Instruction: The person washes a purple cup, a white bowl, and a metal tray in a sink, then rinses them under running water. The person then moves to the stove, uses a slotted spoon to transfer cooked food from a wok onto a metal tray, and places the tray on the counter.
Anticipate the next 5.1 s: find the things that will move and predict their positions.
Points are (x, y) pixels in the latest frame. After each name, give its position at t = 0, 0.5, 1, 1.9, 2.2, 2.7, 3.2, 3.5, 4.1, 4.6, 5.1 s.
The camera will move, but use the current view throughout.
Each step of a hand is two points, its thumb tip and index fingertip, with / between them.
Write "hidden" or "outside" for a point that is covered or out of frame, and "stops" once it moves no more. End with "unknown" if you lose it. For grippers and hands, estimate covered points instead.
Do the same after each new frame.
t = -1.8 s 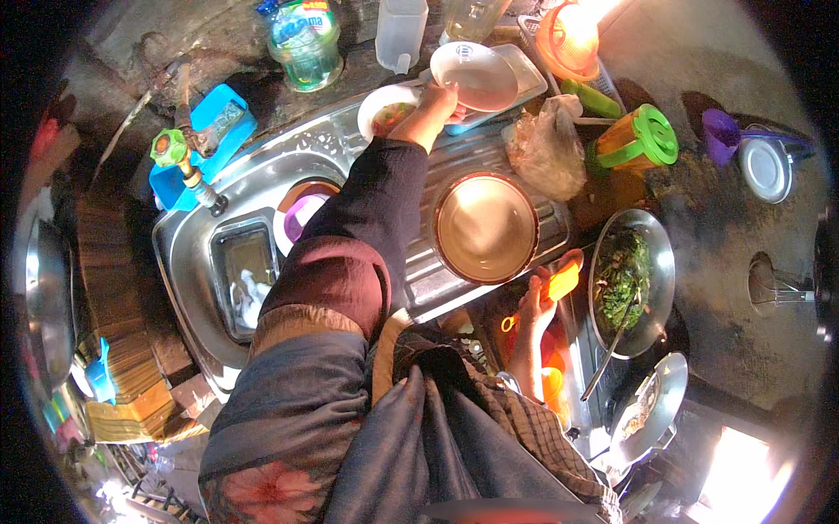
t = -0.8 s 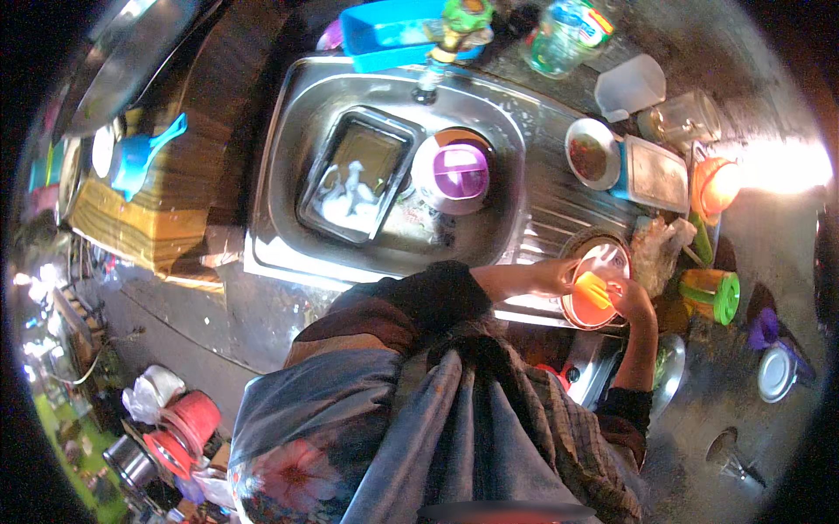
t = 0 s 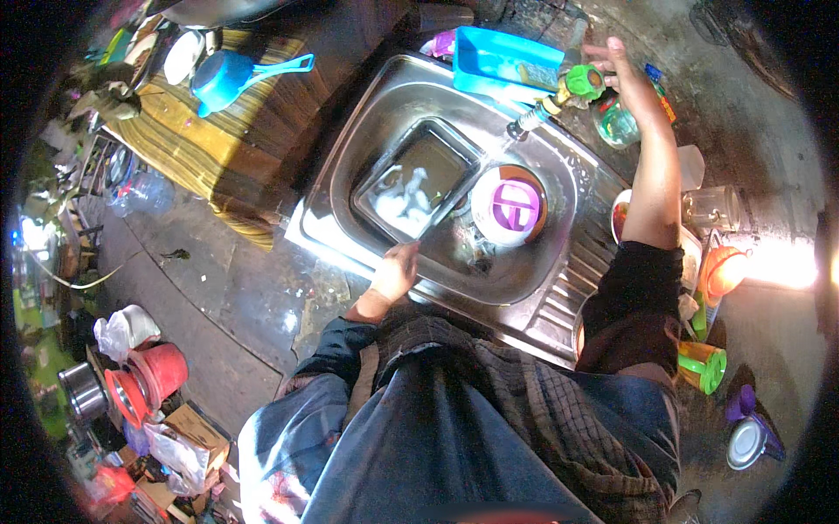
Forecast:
purple divided cup: (515, 206) (515, 207) (486, 140) (511, 155) (505, 155) (491, 155) (509, 157) (511, 158) (490, 139) (485, 140) (488, 165)
left hand: (414, 260)/(416, 243) (420, 265)/(420, 255) (420, 265)/(416, 257) (485, 165)/(494, 168) (472, 159)/(478, 158) (464, 166)/(470, 162) (496, 155)/(492, 135) (496, 153)/(501, 136) (467, 149)/(460, 125) (465, 156)/(462, 135) (453, 153)/(450, 155)
right hand: (613, 42)/(588, 48) (492, 229)/(499, 219) (509, 141)/(506, 138) (541, 145)/(537, 145) (540, 159)/(529, 154) (523, 147)/(511, 144) (528, 194)/(529, 177) (537, 210)/(542, 199) (532, 214)/(534, 204) (530, 214)/(530, 202) (497, 168)/(500, 165)

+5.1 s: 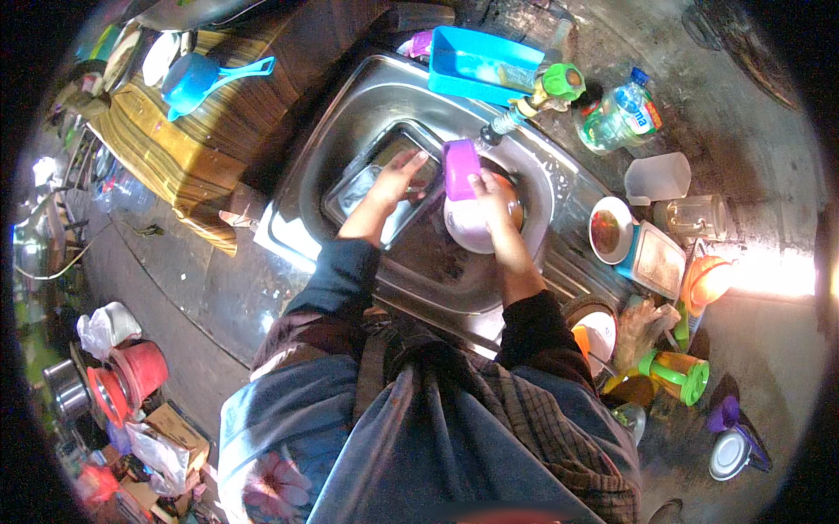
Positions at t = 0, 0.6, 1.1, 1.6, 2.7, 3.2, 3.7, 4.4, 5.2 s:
purple divided cup: (461, 169) (461, 148) (501, 163) (476, 163) (454, 151) (472, 169) (457, 152) (660, 230) (659, 264)
round pink lid: (472, 220) (472, 220) (472, 220) (472, 220) (472, 220) (472, 220) (472, 220) (486, 212) (479, 159)
left hand: (424, 157)/(422, 158) (390, 226)/(387, 215) (490, 158)/(490, 157) (453, 163)/(452, 139) (443, 173)/(433, 154) (457, 184)/(463, 178) (438, 166)/(444, 163) (469, 237)/(471, 232) (456, 145)/(456, 136)
right hand: (470, 172)/(474, 169) (490, 137)/(479, 138) (493, 190)/(493, 173) (507, 220)/(513, 208) (451, 204)/(453, 183) (474, 178)/(468, 161) (472, 174)/(472, 163) (663, 253)/(668, 258) (621, 218)/(635, 209)

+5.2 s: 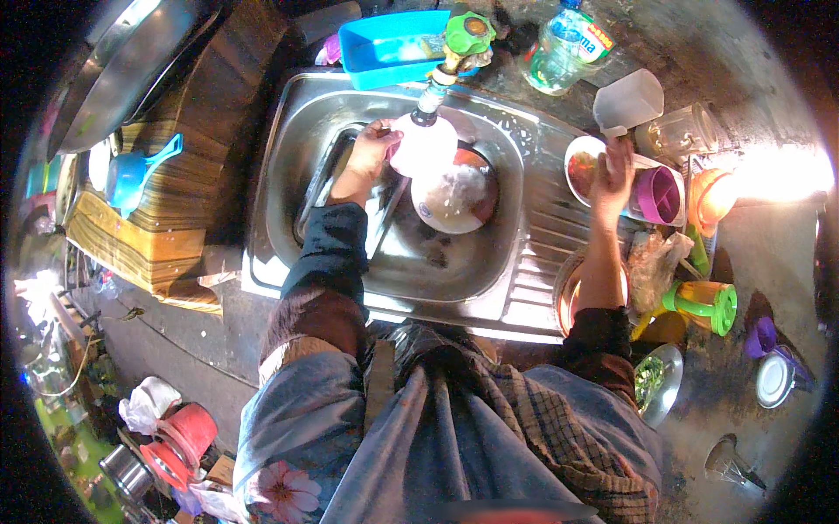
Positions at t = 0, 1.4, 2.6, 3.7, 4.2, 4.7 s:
round pink lid: (422, 144) (384, 158) (392, 160) (396, 176) (399, 162) (392, 150)
yellow-green sponge: (422, 48) (422, 48) (393, 177) (397, 170) (409, 102) (422, 45)
green tap knob: (469, 34) (497, 37) (502, 34) (502, 34) (489, 34) (470, 35)
left hand: (401, 135)/(399, 126) (387, 166)/(385, 146) (375, 163)/(399, 151) (436, 173)/(438, 186) (428, 191)/(435, 201) (408, 188)/(419, 196)
right hand: (597, 157)/(609, 144) (484, 56)/(486, 44) (412, 185)/(410, 165) (408, 177)/(412, 166) (498, 42)/(505, 34) (420, 135)/(424, 135)

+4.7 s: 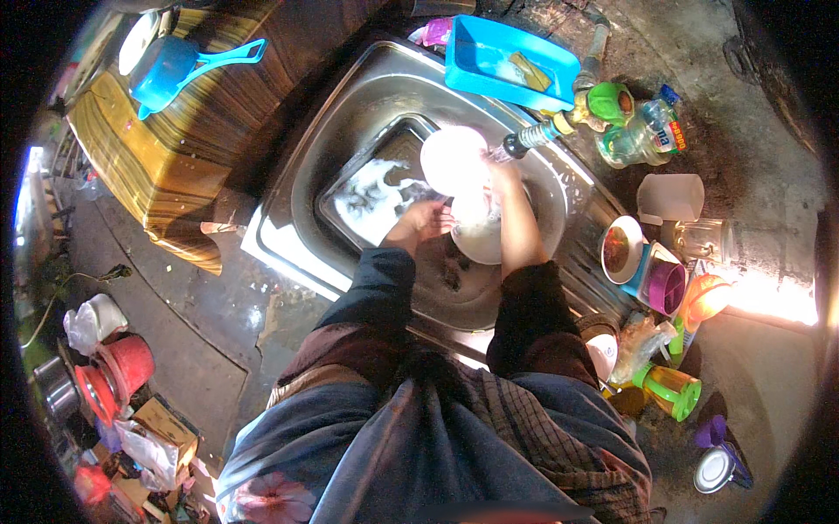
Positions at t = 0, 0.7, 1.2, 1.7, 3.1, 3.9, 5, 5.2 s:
round pink lid: (455, 160) (536, 227) (460, 151) (464, 168) (463, 165) (685, 257) (677, 298) (677, 298)
orange-brown plate: (489, 220) (489, 220) (489, 220) (489, 220) (489, 220) (489, 220) (472, 170) (466, 169)
left hand: (444, 198)/(452, 211) (522, 153)/(529, 149) (369, 259)/(367, 237) (364, 267)/(363, 255) (361, 266)/(360, 256) (425, 255)/(429, 238) (456, 139)/(455, 139) (439, 137)/(439, 139)
right hand: (479, 153)/(481, 154) (552, 235)/(553, 230) (475, 158)/(477, 159) (493, 174)/(492, 167) (492, 179)/(491, 168) (693, 275)/(697, 265) (510, 366)/(498, 371) (533, 384)/(531, 373)

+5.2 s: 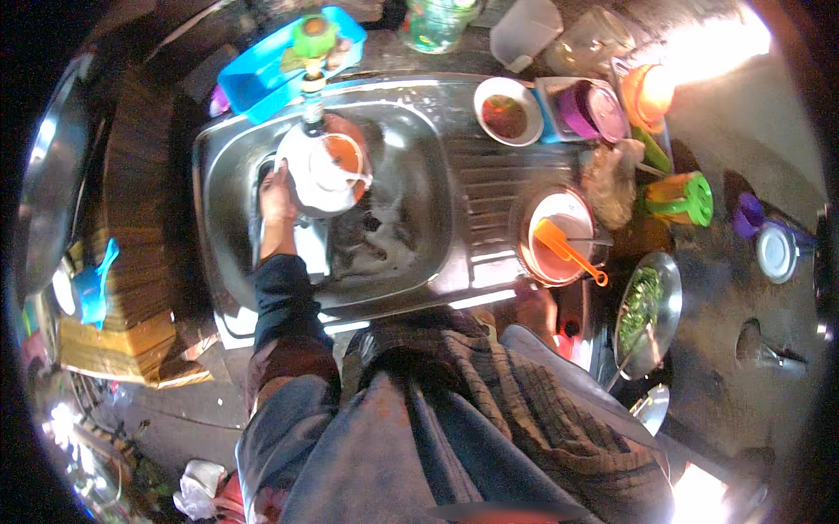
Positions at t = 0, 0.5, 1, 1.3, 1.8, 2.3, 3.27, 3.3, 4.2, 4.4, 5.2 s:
orange-brown plate: (324, 165) (356, 162) (331, 142) (316, 142) (344, 131) (318, 172) (331, 179) (333, 179) (348, 179) (346, 197) (491, 185)
rectangular metal tray: (299, 229) (299, 229) (299, 229) (299, 229) (299, 229) (299, 229) (299, 229) (299, 229) (299, 229) (299, 229) (292, 208)
left hand: (284, 163)/(289, 163) (303, 161)/(314, 160) (276, 169)/(298, 161) (267, 178)/(290, 157) (296, 160)/(318, 142) (271, 209)/(293, 184) (310, 201)/(310, 185) (313, 200)/(312, 184) (345, 186)/(322, 165) (379, 177)/(363, 149) (287, 236)/(282, 232)
right hand: (531, 285)/(523, 277) (538, 244)/(535, 228) (468, 225)/(468, 214) (461, 227)/(463, 215) (463, 224)/(467, 214) (463, 219)/(466, 209) (359, 188)/(345, 177) (358, 172)/(345, 157) (387, 153)/(369, 158) (395, 168)/(378, 175) (531, 218)/(518, 198)

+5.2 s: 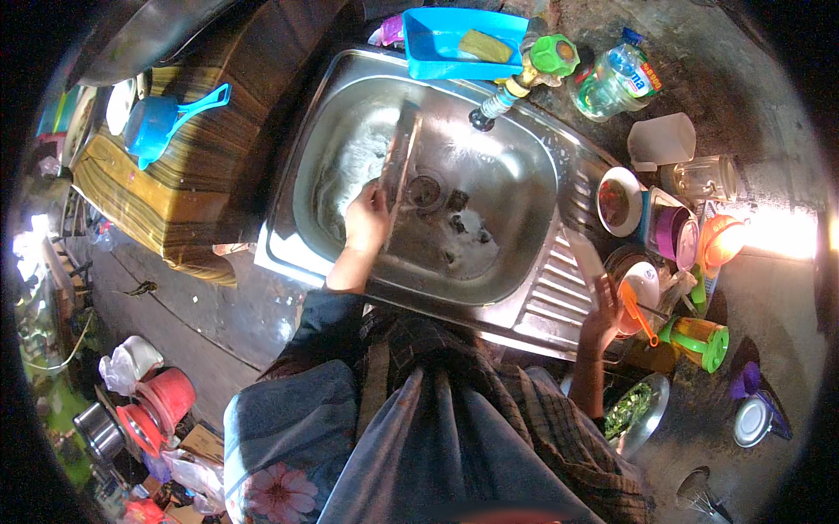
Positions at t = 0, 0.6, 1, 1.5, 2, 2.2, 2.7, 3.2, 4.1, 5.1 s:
orange-brown plate: (585, 255) (558, 289) (546, 292) stops
rectangular metal tray: (397, 170) (401, 140) (403, 140) (390, 129) (445, 142) (469, 142) (481, 178) (407, 170) (460, 170) (382, 190)
left hand: (383, 194)/(378, 187) (360, 179)/(376, 174) (378, 183)/(391, 175) (339, 186)/(338, 175) (407, 198)/(407, 187) (424, 193)/(426, 185) (419, 206)/(427, 208) (343, 220)/(346, 202) (399, 180)/(395, 160) (354, 192)/(348, 168)
right hand: (595, 298)/(595, 277) (537, 314)/(542, 287) (478, 189)/(478, 169) (480, 126)/(477, 116) (522, 119)/(526, 107) (545, 124)/(546, 110) (559, 165)/(558, 153) (494, 179)/(489, 166) (532, 196)/(530, 184) (577, 98)/(592, 77)

